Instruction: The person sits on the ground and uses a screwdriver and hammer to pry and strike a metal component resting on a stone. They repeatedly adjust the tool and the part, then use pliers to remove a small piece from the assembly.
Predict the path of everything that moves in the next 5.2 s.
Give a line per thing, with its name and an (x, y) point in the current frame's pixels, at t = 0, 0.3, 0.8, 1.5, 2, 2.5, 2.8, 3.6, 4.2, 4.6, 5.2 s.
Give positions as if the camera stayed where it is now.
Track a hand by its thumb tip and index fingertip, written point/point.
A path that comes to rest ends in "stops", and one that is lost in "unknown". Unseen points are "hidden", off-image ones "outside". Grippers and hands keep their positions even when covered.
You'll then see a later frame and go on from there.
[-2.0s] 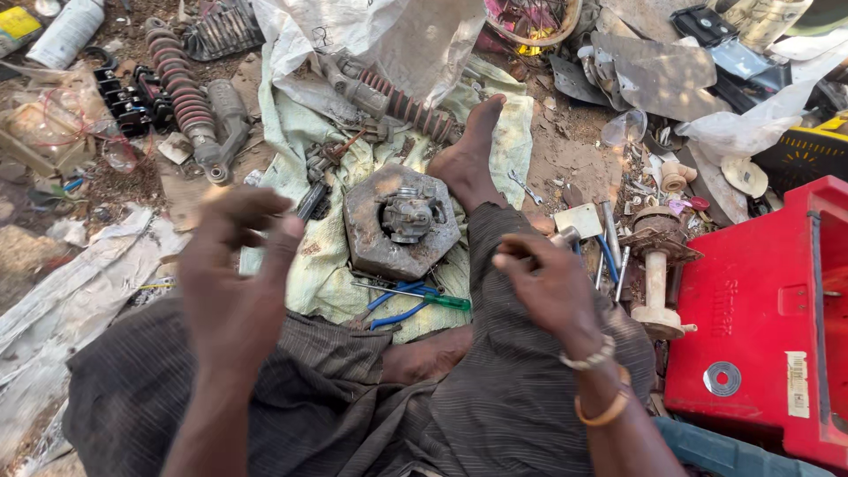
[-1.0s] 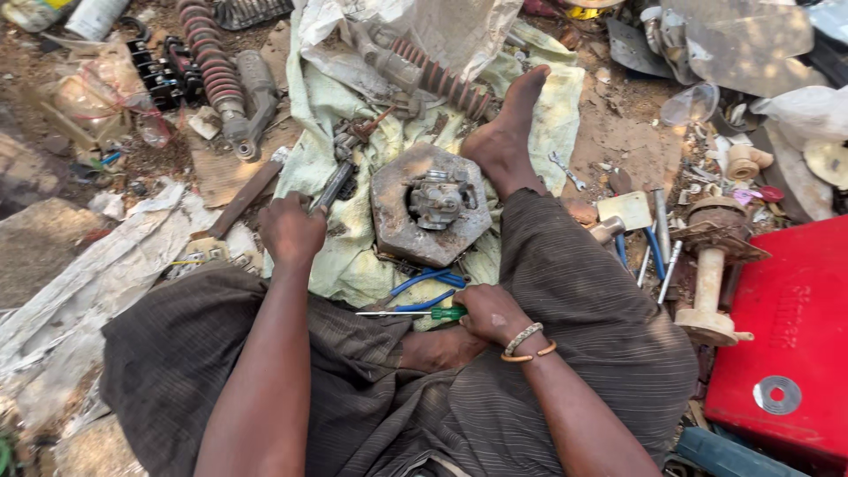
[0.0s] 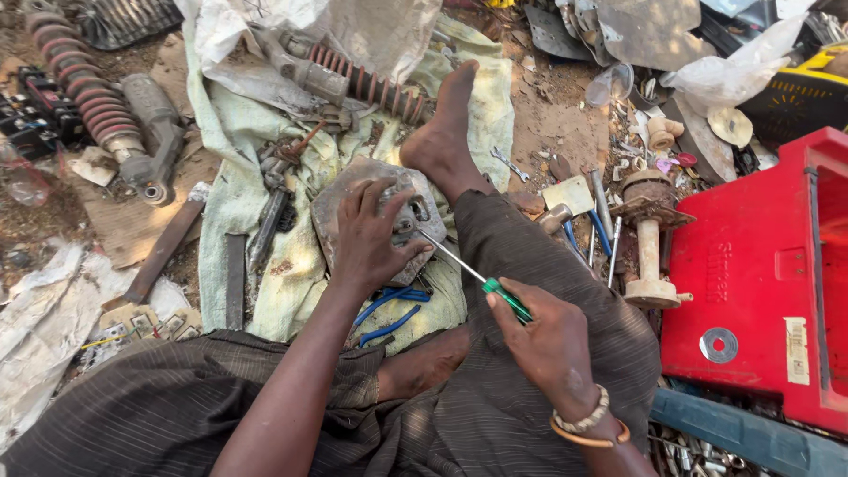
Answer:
green-handled screwdriver: (477, 276) (479, 268) (478, 261) (474, 237) (477, 223) (482, 227) (477, 250) (463, 231) (458, 211) (465, 188) (460, 193)
grey metal carburetor: (400, 219) (407, 212) (405, 208) (420, 211) (424, 205) (424, 204) (426, 221) (414, 197) (425, 199) (424, 192) (427, 191)
left hand: (421, 245)/(404, 193) (427, 232)/(409, 196) (424, 229)/(410, 195) (427, 234)/(417, 190) (424, 223)/(418, 180) (426, 226)/(417, 189) (428, 242)/(421, 204) (435, 222)/(402, 169) (431, 241)/(403, 164) (434, 230)/(402, 163) (418, 228)/(396, 156)
right hand: (494, 295)/(505, 276) (488, 290)/(499, 271) (487, 288)/(494, 267) (493, 252)/(492, 251) (495, 249)/(502, 236) (501, 231)/(499, 235) (506, 268)/(503, 248) (475, 252)/(478, 232) (482, 217)/(484, 216) (513, 230)/(485, 187) (476, 206)/(487, 216)

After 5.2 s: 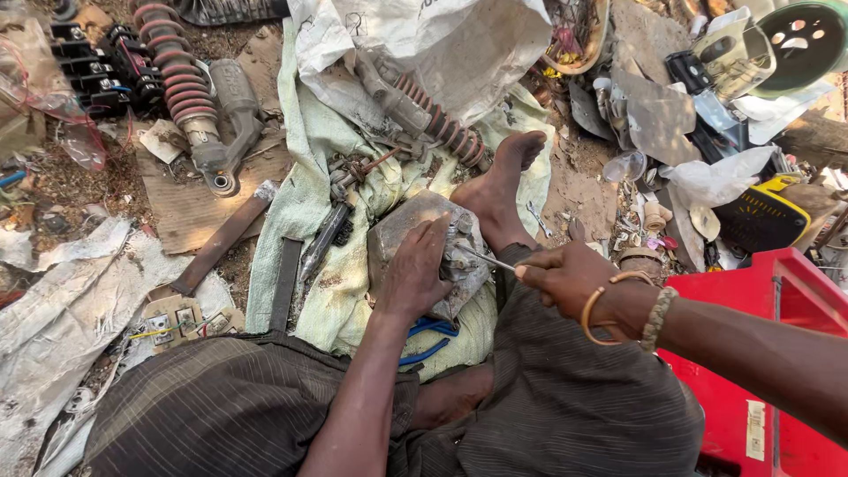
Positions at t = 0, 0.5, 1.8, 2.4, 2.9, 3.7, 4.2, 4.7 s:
green-handled screwdriver: (504, 265) (517, 282) (328, 339) (311, 350) (326, 358) stops
grey metal carburetor: (454, 253) (457, 262) (411, 251) stops
flat steel chisel: (285, 285) (285, 285) (274, 266) (259, 281) (268, 248) (376, 248) (397, 235) (400, 230)
green-handled hammer: hidden hidden hidden (533, 272) (533, 272) (543, 302) (709, 329) (516, 313)
left hand: (446, 287)/(442, 219) (447, 288)/(445, 226) (275, 278)/(261, 271) (263, 268)/(243, 264) (246, 239)/(240, 223) (340, 253)/(331, 234) (372, 238)/(365, 222) (382, 230)/(378, 222)
right hand: (517, 279)/(521, 289) (516, 290)/(513, 272) (378, 383)/(356, 360) (370, 393)/(362, 375) (634, 363)/(638, 354) (544, 204)/(534, 203) (688, 368)/(678, 357) (532, 322)/(508, 338)

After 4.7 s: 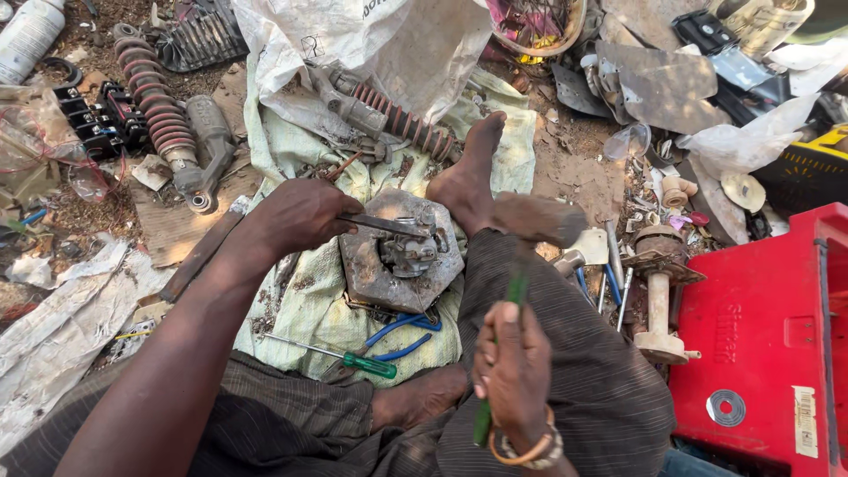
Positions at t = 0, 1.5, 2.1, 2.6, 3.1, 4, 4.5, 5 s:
flat steel chisel: (371, 223) (323, 180) (261, 275) stops
green-handled hammer: (514, 298) (501, 296) (388, 384) (378, 374) (381, 374) (381, 377) (375, 373) (393, 403)
left hand: (358, 224)/(357, 216) (299, 199)/(299, 194) (303, 242)/(292, 225) (388, 264)/(389, 227) (410, 276)/(387, 228) (411, 278)/(419, 226) (415, 291)/(432, 230) (305, 241)/(284, 203)
right hand: (509, 310)/(488, 327) (487, 317)/(476, 345) (381, 395)/(378, 417) (375, 411)/(386, 388) (373, 412)/(386, 387) (374, 417)/(387, 386) (372, 419)/(385, 383) (400, 379)/(400, 360)

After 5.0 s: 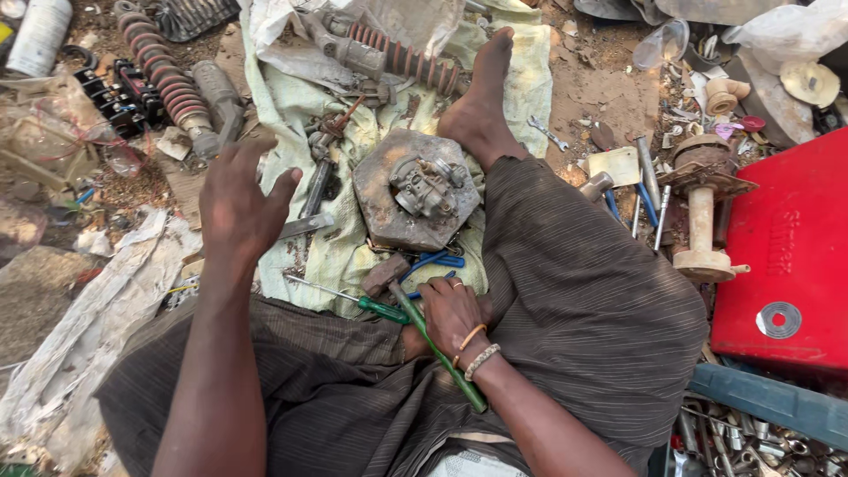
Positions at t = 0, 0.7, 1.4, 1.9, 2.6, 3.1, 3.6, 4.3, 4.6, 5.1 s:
green-handled screwdriver: (355, 299) (355, 299) (355, 299) (355, 299) (355, 299) (355, 299) (338, 296) (479, 301) (512, 240) (506, 234)
grey metal carburetor: (424, 188) (424, 188) (424, 188) (424, 188) (424, 188) (424, 188) (424, 188) (424, 188) (448, 175) (441, 176)
green-handled hammer: (424, 329) (415, 340) (408, 330) (419, 322) (428, 335) (428, 335) (414, 319) (451, 327) stops
left hand: (306, 180)/(279, 146) (373, 281)/(364, 268) (365, 275)/(362, 269) (373, 273)/(370, 268) (314, 287)/(311, 287) (312, 299)/(316, 294) (301, 282)/(293, 288) (430, 274)/(429, 254) (488, 208)/(455, 129) (477, 195)/(445, 148)
right hand: (427, 306)/(425, 289) (515, 296)/(520, 277) (547, 304)/(555, 281) (522, 286)/(520, 269) (581, 344)/(565, 356) (656, 300)/(655, 294) (440, 369)/(437, 358) (490, 313)/(492, 284) (525, 262)/(528, 244) (515, 253)/(519, 238)

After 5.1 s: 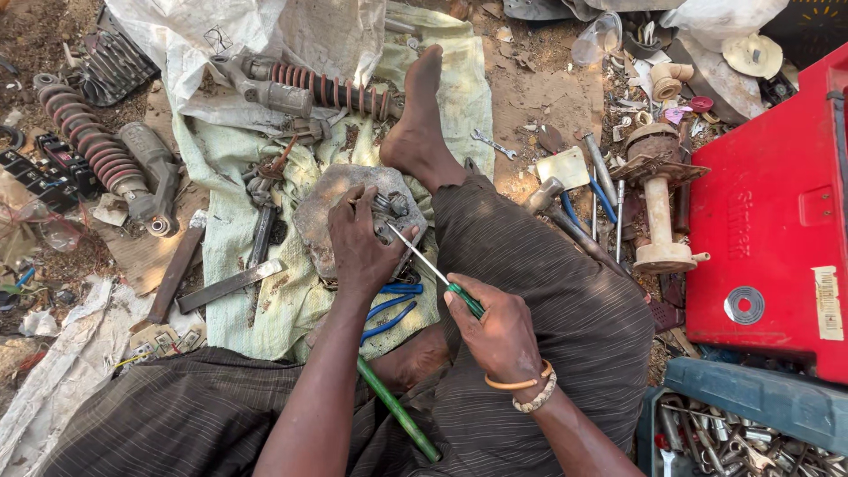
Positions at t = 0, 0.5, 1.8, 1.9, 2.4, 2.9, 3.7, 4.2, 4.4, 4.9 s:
green-handled screwdriver: (440, 276) (435, 276) (440, 257) (442, 261) (462, 241) (457, 253) (442, 261) (453, 258) (451, 261) (445, 252)
left hand: (415, 234)/(374, 192) (412, 230)/(371, 187) (410, 232)/(375, 186) (410, 231)/(375, 184) (406, 233)/(375, 183) (409, 237)/(379, 187) (410, 240)/(379, 188) (409, 239)/(379, 187) (409, 237)/(379, 185) (416, 235)/(377, 172)
right hand: (446, 298)/(454, 279) (444, 292)/(443, 278) (461, 289)/(460, 261) (459, 283)/(459, 257) (483, 247)/(500, 241) (472, 271)/(493, 257) (465, 290)/(478, 275) (472, 284)/(485, 272) (472, 277)/(483, 277) (465, 273)/(481, 262)

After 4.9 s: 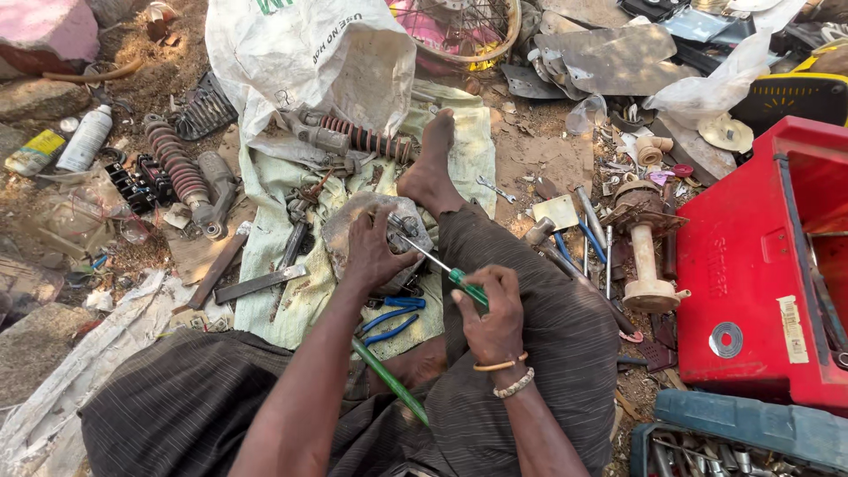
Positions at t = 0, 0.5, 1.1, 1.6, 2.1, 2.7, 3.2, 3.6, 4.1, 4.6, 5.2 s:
green-handled screwdriver: (444, 266) (445, 263) (440, 264) (441, 267) (448, 265) (490, 243) (489, 262) (493, 257) stops
grey metal carburetor: (398, 233) (394, 229) (384, 224) (377, 227) (379, 227) (351, 237) (359, 239) (358, 237) stops
left hand: (420, 258)/(393, 201) (405, 261)/(401, 227) (397, 257)/(398, 218) (391, 259)/(396, 220) (397, 260)/(399, 222) (388, 234)/(379, 219) (394, 237)/(385, 222) (386, 232)/(377, 222) stops
right hand: (458, 281)/(474, 276) (465, 280)/(476, 275) (459, 282)/(474, 279) (456, 286)/(468, 269) (465, 284)/(473, 268) (512, 252)/(513, 248) (521, 279)/(522, 274) stops

